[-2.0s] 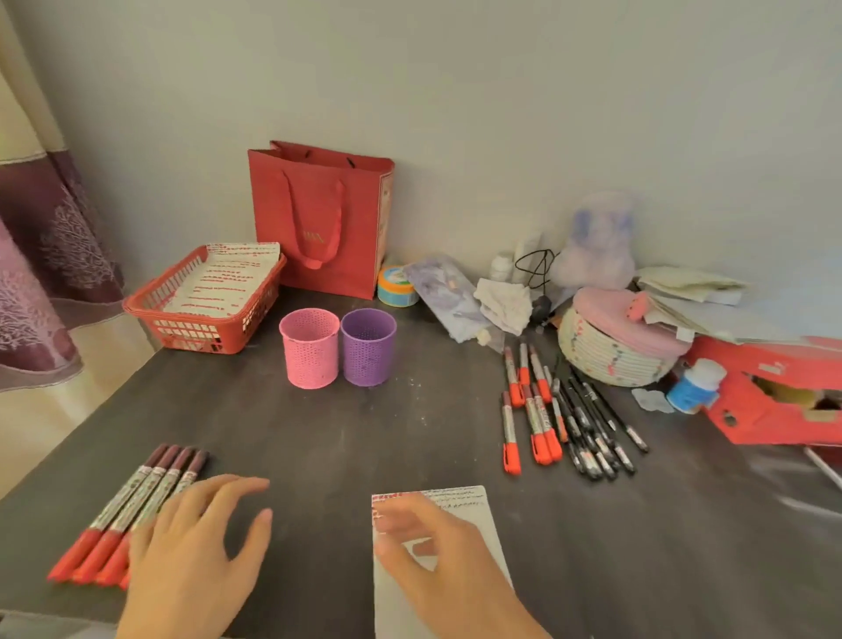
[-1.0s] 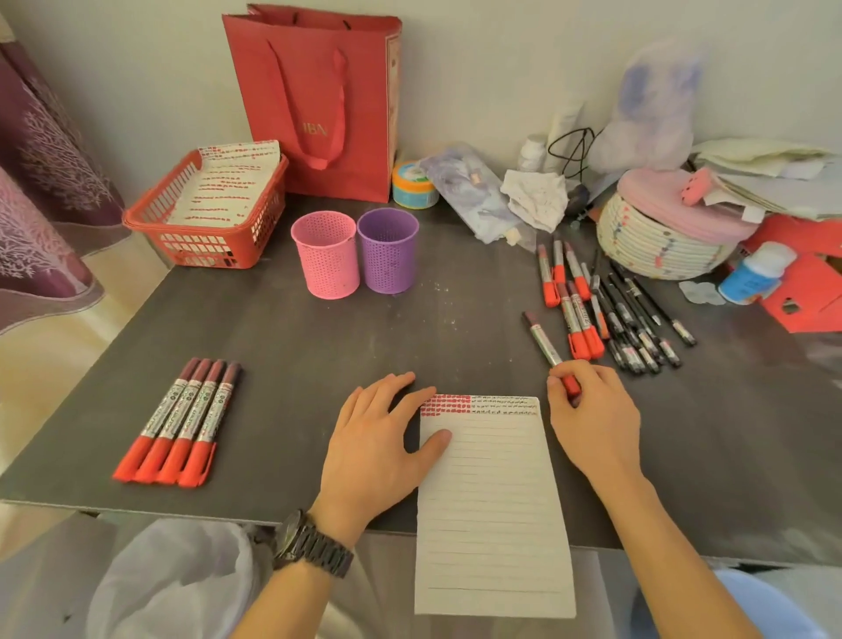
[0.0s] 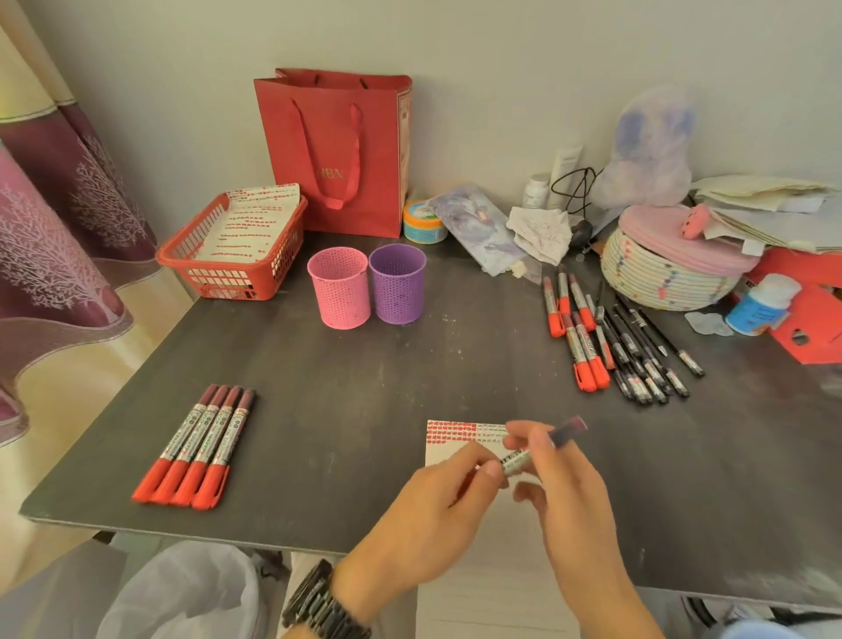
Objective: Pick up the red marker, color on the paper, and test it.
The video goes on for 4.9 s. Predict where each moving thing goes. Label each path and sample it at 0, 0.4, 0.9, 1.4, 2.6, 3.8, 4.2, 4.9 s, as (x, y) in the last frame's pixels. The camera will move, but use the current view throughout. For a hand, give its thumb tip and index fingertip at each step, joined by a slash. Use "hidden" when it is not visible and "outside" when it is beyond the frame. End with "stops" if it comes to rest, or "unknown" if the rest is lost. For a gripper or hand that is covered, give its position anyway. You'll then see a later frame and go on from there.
red marker: (524, 457) (522, 483) (630, 416) (524, 398) (487, 404) (488, 403) (501, 401) (519, 432)
left hand: (499, 462)/(502, 491) (523, 510)/(476, 522) (397, 457)/(384, 526) (443, 458)/(426, 419) (444, 462)/(422, 418) (444, 462)/(425, 419) (445, 461)/(427, 418) (440, 449)/(423, 420)
right hand: (533, 423)/(508, 433) (533, 413)/(563, 467) (643, 360)/(659, 408) (518, 369)/(506, 392) (471, 405)/(481, 426) (471, 404)/(483, 427) (483, 401)/(494, 425) (519, 437)/(501, 424)

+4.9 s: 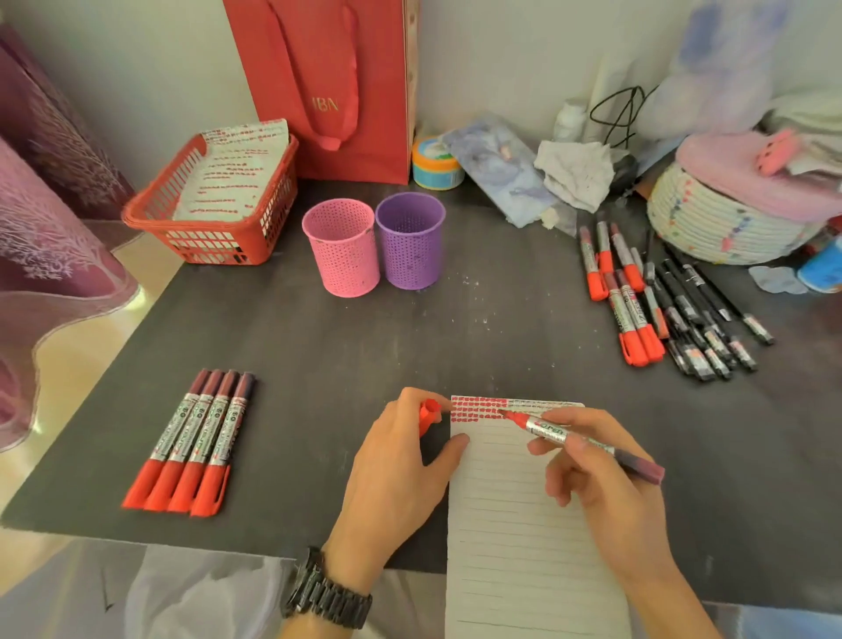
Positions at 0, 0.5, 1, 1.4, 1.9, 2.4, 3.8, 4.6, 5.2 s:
red marker: (581, 445) (566, 440) (565, 444) (527, 450) (499, 487) (525, 563) (156, 429) (163, 422) (160, 422)
left hand: (470, 443)/(449, 410) (462, 430)/(477, 403) (477, 451)/(477, 419) (479, 455)/(486, 426) (402, 377)/(449, 360) (465, 403)/(457, 512) (133, 453)/(147, 445) (121, 458)/(125, 450) (425, 408)/(417, 375)
right hand: (569, 436)/(546, 420) (587, 417)/(551, 432) (588, 419)/(553, 440) (548, 436)/(531, 444) (544, 498)/(513, 518) (568, 588)/(539, 615) (287, 478)/(313, 396) (290, 479)/(314, 399) (572, 412)/(571, 390)

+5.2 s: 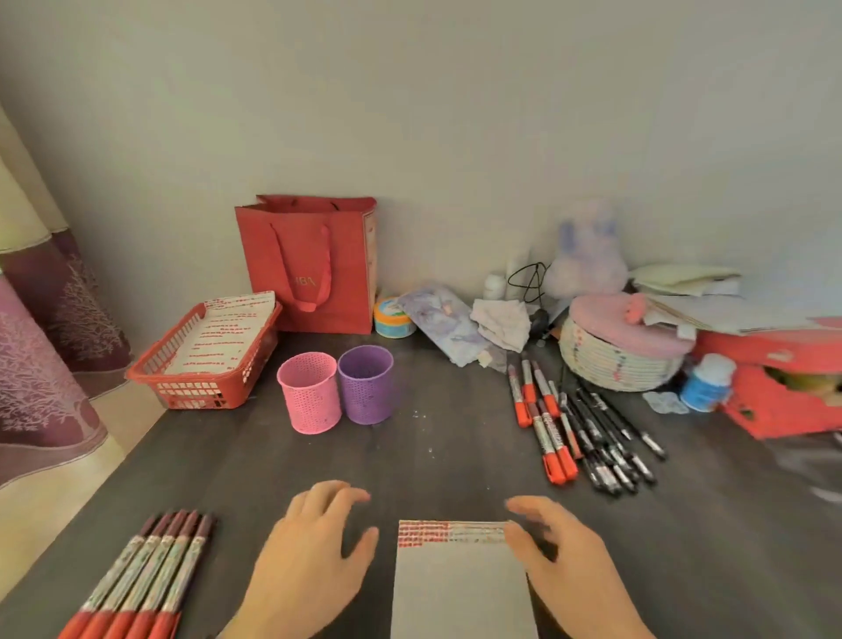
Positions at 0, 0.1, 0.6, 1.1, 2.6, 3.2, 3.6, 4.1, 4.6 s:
red marker: (518, 395) (518, 395) (520, 388) (479, 411) (640, 568) (486, 503) (477, 505) (472, 513) (470, 514)
left hand: (370, 534)/(365, 502) (447, 505)/(443, 476) (532, 432)/(529, 402) (472, 423)/(459, 414) (339, 550)/outside (411, 540)/(402, 509) stops
right hand: (497, 529)/(493, 507) (549, 533)/(551, 499) (571, 538)/(570, 502) (572, 538)/(573, 505) (653, 486)/(679, 556) (451, 481)/(453, 503) (437, 487)/(449, 516) (444, 501)/(455, 533) (440, 502)/(450, 532)

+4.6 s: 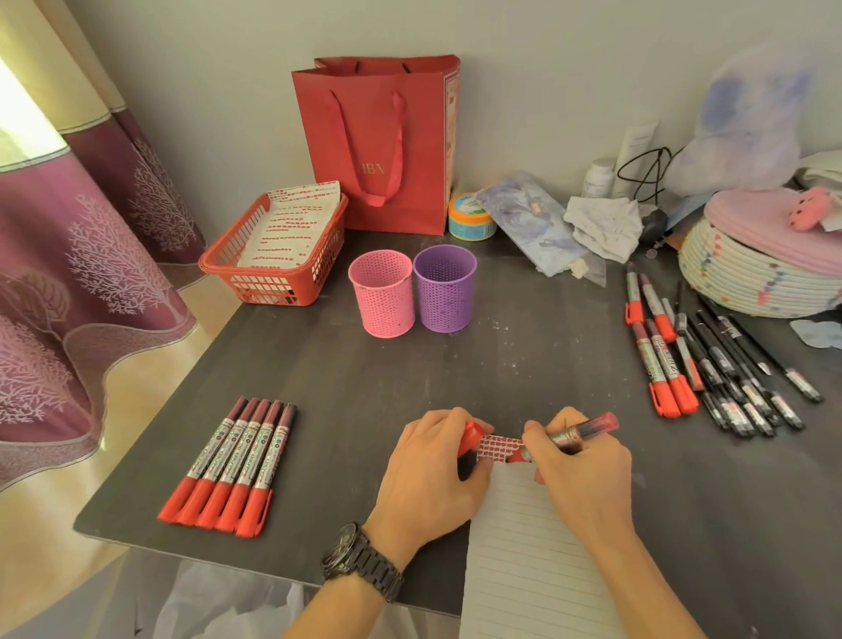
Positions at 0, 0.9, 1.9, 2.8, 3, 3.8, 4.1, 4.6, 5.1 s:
red marker: (563, 439) (566, 439) (613, 472) (603, 491) (563, 490) (499, 531) (550, 611) (456, 506) (328, 431)
left hand: (497, 458)/(490, 429) (498, 457)/(492, 431) (478, 468)/(486, 487) (505, 484)/(506, 457) (509, 489)/(511, 463) (395, 369)/(417, 419) (473, 413)/(457, 493) (374, 348)/(369, 412) (290, 416)/(299, 433)
right hand: (529, 422)/(541, 455) (533, 423)/(543, 455) (608, 463)/(602, 472) (602, 482)/(586, 488) (574, 484)/(559, 481) (516, 573)/(496, 532) (540, 622)/(544, 628) (449, 498)/(454, 521) (340, 421)/(357, 393)

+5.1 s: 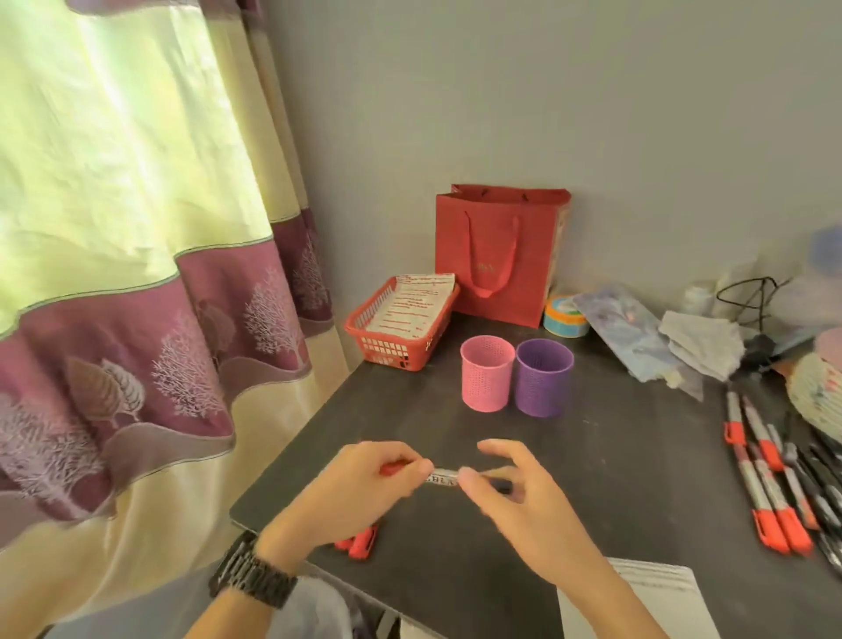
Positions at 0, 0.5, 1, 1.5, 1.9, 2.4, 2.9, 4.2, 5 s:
red marker: (443, 477) (315, 469) (321, 471) stops
red marker: (759, 498) (759, 498) (759, 498) (759, 498) (759, 498) (758, 488) (647, 462) (647, 561) (734, 544)
left hand: (424, 456)/(422, 473) (302, 463)/(304, 467) (306, 476)/(310, 477) (454, 474)/(447, 450) (751, 518)/(752, 489) (783, 518)/(762, 501) (651, 465)/(661, 475) (625, 590)/(634, 557) (729, 556)/(694, 594)
right hand: (461, 469)/(470, 450) (428, 520)/(452, 475) (425, 524)/(450, 476) (548, 499)/(543, 473) (783, 615)/(797, 582) (789, 611)/(798, 577) (798, 601)/(805, 563) (659, 549)/(644, 540) (720, 524)/(705, 545)

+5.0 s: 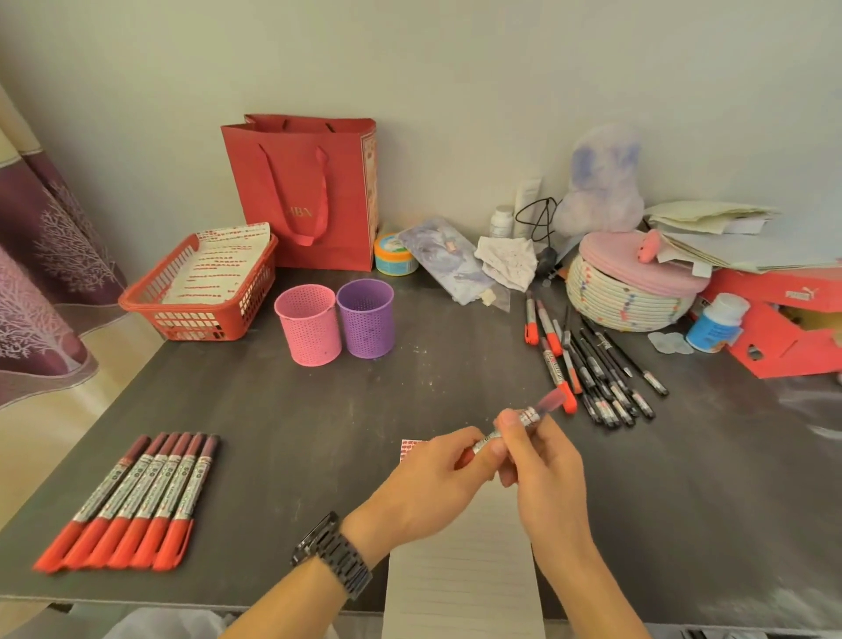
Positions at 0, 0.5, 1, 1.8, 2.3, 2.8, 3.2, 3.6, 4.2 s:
red marker: (513, 424) (517, 430) (518, 441) (484, 422) (486, 430) (482, 440) stops
left hand: (506, 436)/(488, 477) (483, 399)/(478, 460) (466, 450)/(453, 479) (428, 480)/(407, 472) (426, 481)/(405, 465) (426, 479)/(410, 454) stops
right hand: (502, 411)/(493, 433) (558, 372)/(557, 415) (543, 368)/(570, 421) (499, 386)/(460, 411) (454, 412)/(464, 437) (455, 431)/(460, 451) stops

